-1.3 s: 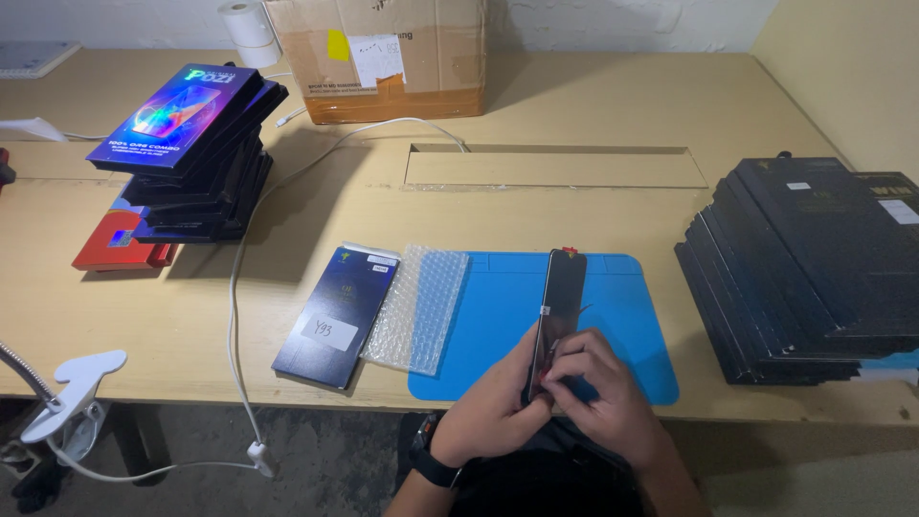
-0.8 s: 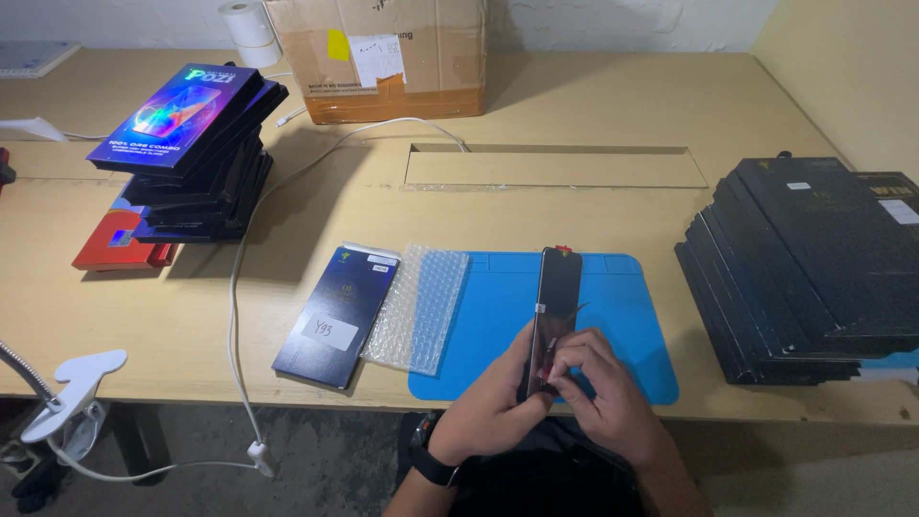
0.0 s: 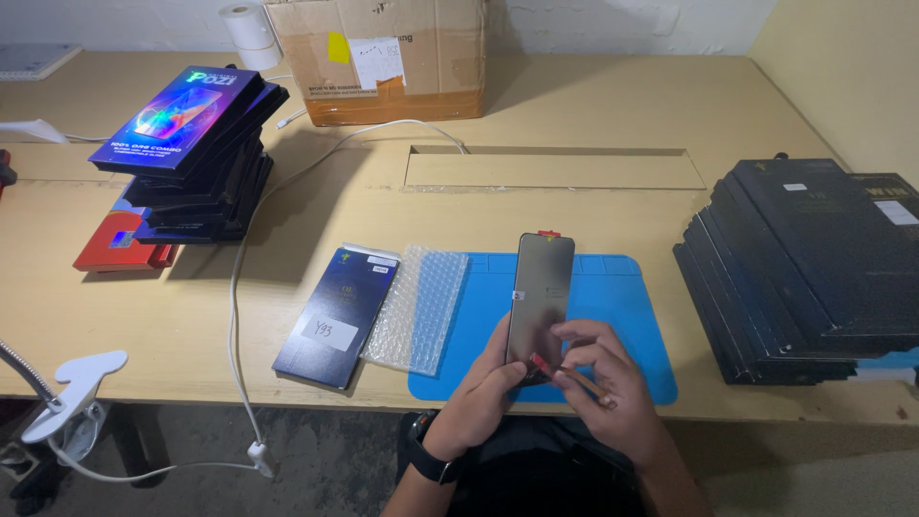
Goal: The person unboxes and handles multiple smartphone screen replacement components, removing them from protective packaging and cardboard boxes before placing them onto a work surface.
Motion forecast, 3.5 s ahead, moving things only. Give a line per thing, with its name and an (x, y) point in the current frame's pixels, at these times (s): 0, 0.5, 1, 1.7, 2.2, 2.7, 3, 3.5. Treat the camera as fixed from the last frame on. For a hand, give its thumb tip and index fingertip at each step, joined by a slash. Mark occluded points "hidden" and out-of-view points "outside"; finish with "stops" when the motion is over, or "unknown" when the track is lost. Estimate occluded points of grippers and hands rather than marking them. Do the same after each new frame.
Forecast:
smartphone replacement screen with orange flex cable: (540, 306) (507, 300) (505, 301) (510, 304) (508, 302) (456, 289) (459, 287) (527, 305)
left hand: (523, 359)/(529, 299) (502, 386)/(500, 290) (503, 389)/(500, 297) (503, 405)/(501, 294) (503, 382)/(507, 298) (485, 347)/(447, 275) (487, 346)/(452, 279) (532, 379)/(531, 301)
right hand: (558, 373)/(563, 375) (561, 380)/(559, 363) (552, 424)/(526, 386) (556, 421)/(528, 387) (541, 432)/(512, 400) (557, 432)/(532, 426) (600, 426)/(570, 435) (561, 410)/(553, 386)

